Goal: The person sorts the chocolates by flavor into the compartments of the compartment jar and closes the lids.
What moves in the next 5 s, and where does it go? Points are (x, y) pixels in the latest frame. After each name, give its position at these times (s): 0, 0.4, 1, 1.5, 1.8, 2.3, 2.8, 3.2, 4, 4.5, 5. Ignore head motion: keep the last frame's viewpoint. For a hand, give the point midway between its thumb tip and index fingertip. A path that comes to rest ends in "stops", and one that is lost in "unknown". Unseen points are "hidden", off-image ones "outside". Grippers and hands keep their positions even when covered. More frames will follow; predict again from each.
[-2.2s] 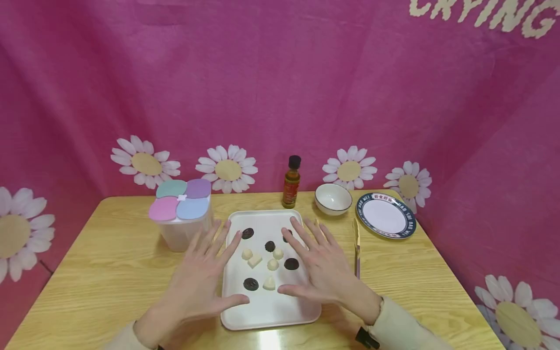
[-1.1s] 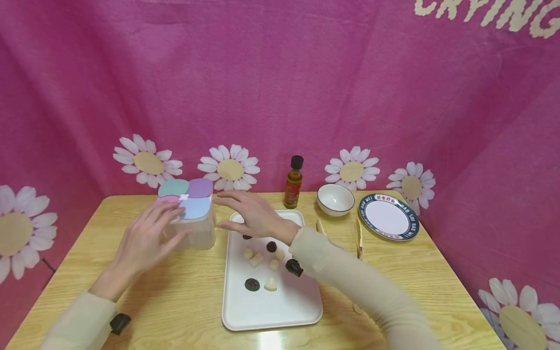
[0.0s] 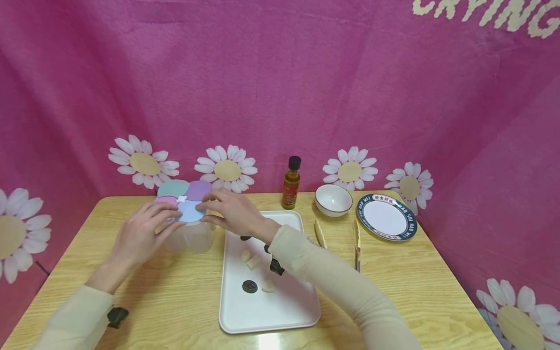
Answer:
left hand: (189, 218) (183, 217) (186, 222) (186, 221) (186, 220) (187, 214) (181, 201) (181, 192) stops
right hand: (207, 214) (203, 220) (200, 218) (199, 218) (199, 217) (200, 210) (204, 197) (209, 188) (306, 227) (345, 247) (352, 259)

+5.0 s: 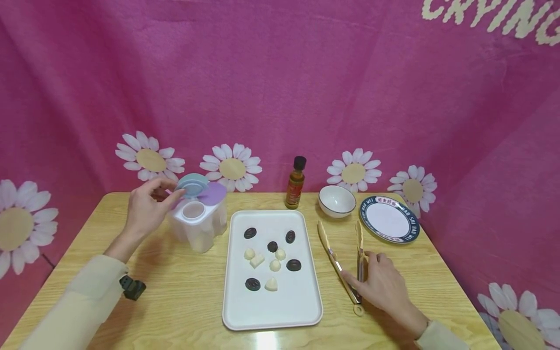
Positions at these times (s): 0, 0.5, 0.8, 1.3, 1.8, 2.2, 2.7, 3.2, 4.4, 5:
metal tongs with yellow tips: (347, 261) (349, 261) (354, 260) (356, 259) (358, 260) (362, 258) (351, 257) (341, 250) (324, 242) (298, 224)
oval dark chocolate: (290, 236) (290, 236) (290, 236) (290, 236) (290, 236) (290, 236) (290, 236) (290, 236) (290, 235) (258, 216)
right hand: (354, 260) (352, 265) (360, 265) (356, 261) (363, 259) (363, 255) (353, 253) (345, 250) (332, 241) (307, 226)

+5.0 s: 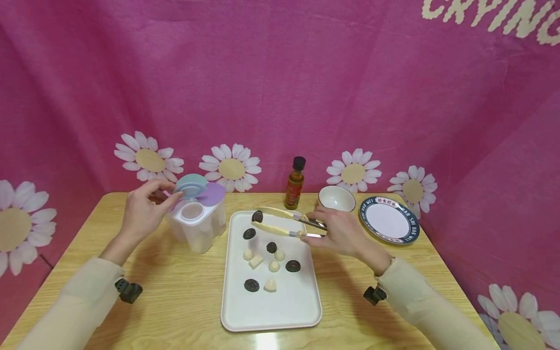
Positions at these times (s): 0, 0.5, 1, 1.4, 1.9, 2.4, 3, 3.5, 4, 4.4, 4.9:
metal tongs with yellow tips: (297, 226) (258, 215) (237, 209) (237, 210) (268, 211) (314, 231) (333, 268) (331, 272) (330, 272) (323, 258) (295, 240)
oval dark chocolate: (257, 217) (211, 207) (194, 206) (194, 209) (203, 237) stops
oval dark chocolate: (293, 265) (293, 265) (293, 265) (293, 265) (293, 265) (293, 265) (293, 265) (293, 265) (291, 267) (282, 251) (250, 233)
right hand: (307, 227) (268, 216) (248, 209) (249, 209) (280, 211) (324, 232) (343, 266) (340, 271) (341, 271) (335, 259) (307, 240)

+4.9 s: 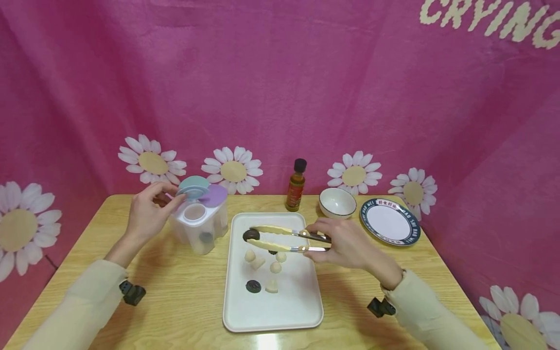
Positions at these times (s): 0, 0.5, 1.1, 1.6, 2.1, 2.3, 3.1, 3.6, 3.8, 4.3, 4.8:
metal tongs with yellow tips: (297, 241) (264, 219) (239, 206) (237, 208) (246, 211) (260, 215) (294, 261) (293, 280) (291, 281) (287, 281) (286, 270)
oval dark chocolate: (252, 234) (220, 217) (196, 205) (195, 207) (203, 245) (203, 245) hidden hidden hidden hidden hidden
oval dark chocolate: (253, 287) (253, 287) (253, 287) (253, 287) (253, 287) (253, 287) (253, 287) (253, 287) (253, 287) (252, 286) (247, 272)
right hand: (308, 241) (278, 220) (253, 207) (251, 208) (261, 211) (275, 216) (306, 258) (306, 275) (304, 276) (301, 277) (299, 265)

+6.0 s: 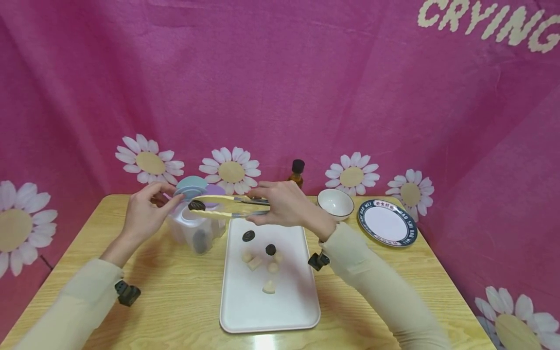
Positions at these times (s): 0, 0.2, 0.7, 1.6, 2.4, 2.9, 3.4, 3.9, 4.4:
metal tongs with yellow tips: (237, 207) (234, 207) (243, 209) (299, 228) (303, 240) (302, 237) (302, 238) (301, 235) (280, 219)
round dark chocolate: (270, 250) (270, 250) (270, 250) (270, 250) (270, 250) (270, 244) (271, 240) (268, 233) (241, 215)
right hand: (253, 207) (249, 207) (258, 209) (311, 227) (313, 237) (312, 235) (312, 236) (311, 233) (292, 220)

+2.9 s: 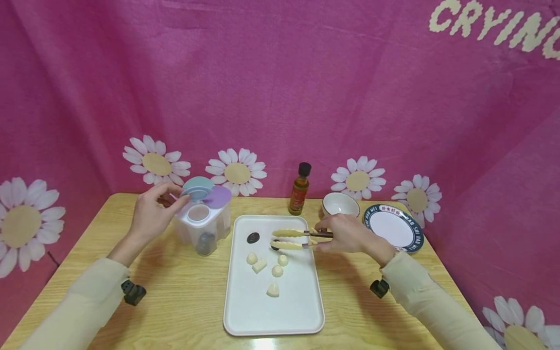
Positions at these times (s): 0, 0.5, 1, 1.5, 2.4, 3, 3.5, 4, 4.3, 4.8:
metal tongs with yellow tips: (307, 240) (307, 242) (306, 238) (286, 222) (240, 210) (259, 214) (285, 228) (284, 238) stops
round dark chocolate: (275, 247) (276, 243) (273, 236) (247, 217) (197, 209) hidden hidden hidden hidden hidden
right hand: (317, 238) (317, 240) (316, 236) (298, 223) (254, 210) (274, 215) (297, 226) (294, 235) stops

